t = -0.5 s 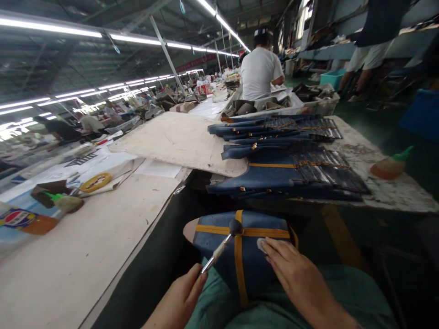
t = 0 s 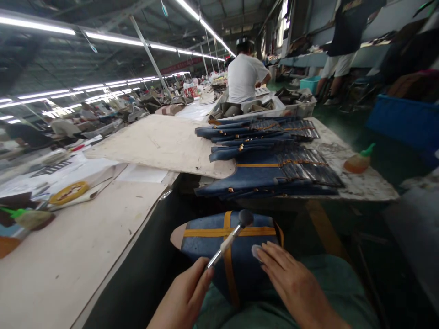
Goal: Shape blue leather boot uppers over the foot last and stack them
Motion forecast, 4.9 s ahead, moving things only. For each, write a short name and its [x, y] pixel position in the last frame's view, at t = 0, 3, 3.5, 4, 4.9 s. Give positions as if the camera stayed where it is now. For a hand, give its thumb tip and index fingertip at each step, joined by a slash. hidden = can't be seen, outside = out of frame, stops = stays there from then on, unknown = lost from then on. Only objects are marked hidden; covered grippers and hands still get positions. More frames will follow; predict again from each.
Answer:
black-handled mallet: [209, 265] [97, 253] stops
small wooden-handled scraper: [259, 254] hidden hidden [356, 219] [263, 184]
blue leather boot upper with tan strips: [264, 174] [264, 174] [264, 174] [264, 175] [226, 165]

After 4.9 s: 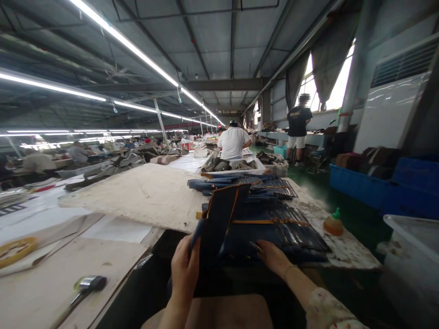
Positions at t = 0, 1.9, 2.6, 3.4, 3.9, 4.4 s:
small wooden-handled scraper: [257, 248] [242, 281] [275, 315] outside [285, 328] outside
blue leather boot upper with tan strips: [219, 224] outside outside outside outside outside
left hand: [199, 240]/[201, 238] outside [217, 316]/[225, 292] outside/[260, 327] outside outside/[258, 328]
right hand: [253, 249]/[253, 245] [244, 285]/[238, 283] [280, 322]/[264, 300] outside outside/[283, 321] outside

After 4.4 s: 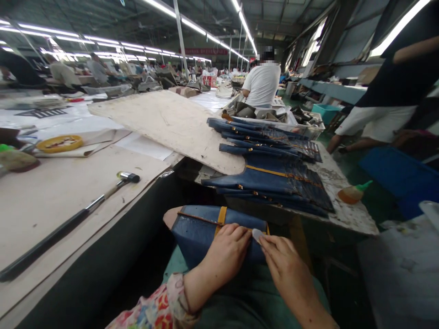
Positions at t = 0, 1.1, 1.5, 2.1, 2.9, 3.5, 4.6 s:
small wooden-handled scraper: [261, 239] [231, 233] [228, 234] [229, 233] [224, 232] [229, 227] [194, 220]
blue leather boot upper with tan strips: [218, 238] [216, 246] stops
left hand: [247, 244]/[254, 235] [208, 246]/[216, 228] [209, 243]/[215, 228] [209, 234]/[214, 227] [209, 238]/[218, 235] [208, 240]/[218, 230] [182, 231]/[189, 219]
right hand: [266, 249]/[255, 237] [233, 238]/[225, 230] [230, 236]/[221, 230] [231, 236]/[223, 230] [229, 236]/[220, 228] [237, 234]/[226, 223] [199, 224]/[189, 222]

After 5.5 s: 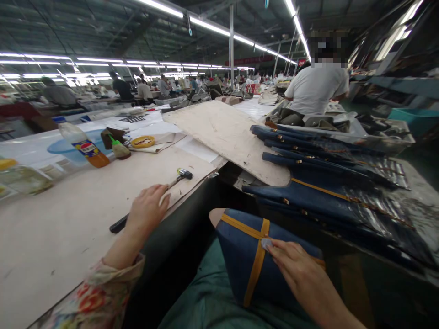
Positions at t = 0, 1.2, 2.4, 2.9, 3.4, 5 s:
black-handled mallet: [154, 199] [217, 246] [152, 196] [147, 200] stops
small wooden-handled scraper: [270, 246] [289, 263] [312, 265] [287, 256] [335, 277] outside
blue leather boot upper with tan strips: [259, 258] [263, 257] [263, 254] [263, 255] [261, 254] [300, 130]
left hand: [171, 199]/[169, 189] [226, 254]/[224, 262] [175, 206]/[175, 198] [268, 248]/[276, 240] [218, 221]/[218, 216] [203, 152]/[203, 131]
right hand: [282, 260]/[266, 247] [298, 283]/[285, 264] [318, 276]/[308, 257] [301, 268]/[284, 248] [331, 280]/[323, 264] outside

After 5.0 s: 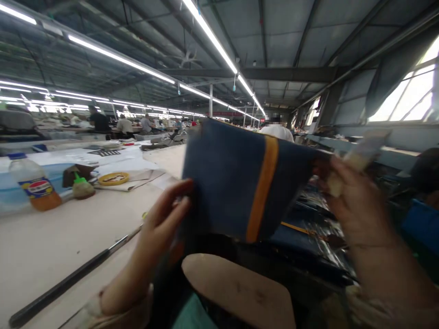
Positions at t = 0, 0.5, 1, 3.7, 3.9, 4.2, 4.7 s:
small wooden-handled scraper: [357, 159] [374, 243] [388, 307] [282, 242] [306, 298] outside outside
blue leather boot upper with tan strips: [295, 235] [295, 235] [294, 234] [241, 296] [242, 317] [246, 315] [246, 303]
left hand: [186, 202]/[187, 183] [243, 259]/[248, 248] [284, 251]/[285, 241] [205, 300]/[204, 289] unknown

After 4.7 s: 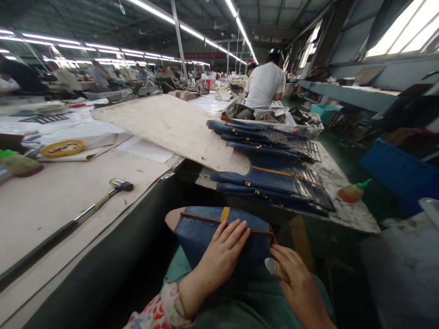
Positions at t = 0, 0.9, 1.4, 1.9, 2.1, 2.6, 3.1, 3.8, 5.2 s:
small wooden-handled scraper: [278, 271] [288, 241] [267, 237] [236, 230] [233, 231] [232, 231] [227, 231] [233, 228] [197, 222]
left hand: [237, 247]/[251, 232] [267, 248]/[271, 237] [251, 245]/[256, 237] [220, 239]/[231, 227] [211, 240]/[221, 226] [212, 236]/[218, 227] [213, 240]/[222, 232] [205, 237]/[213, 228] [114, 212]/[115, 204]
right hand: [283, 271]/[268, 251] [286, 247]/[284, 227] [273, 245]/[265, 234] [240, 238]/[232, 228] [237, 238]/[230, 228] [232, 234]/[225, 230] [232, 237]/[224, 229] [242, 235]/[229, 228] [203, 229]/[193, 225]

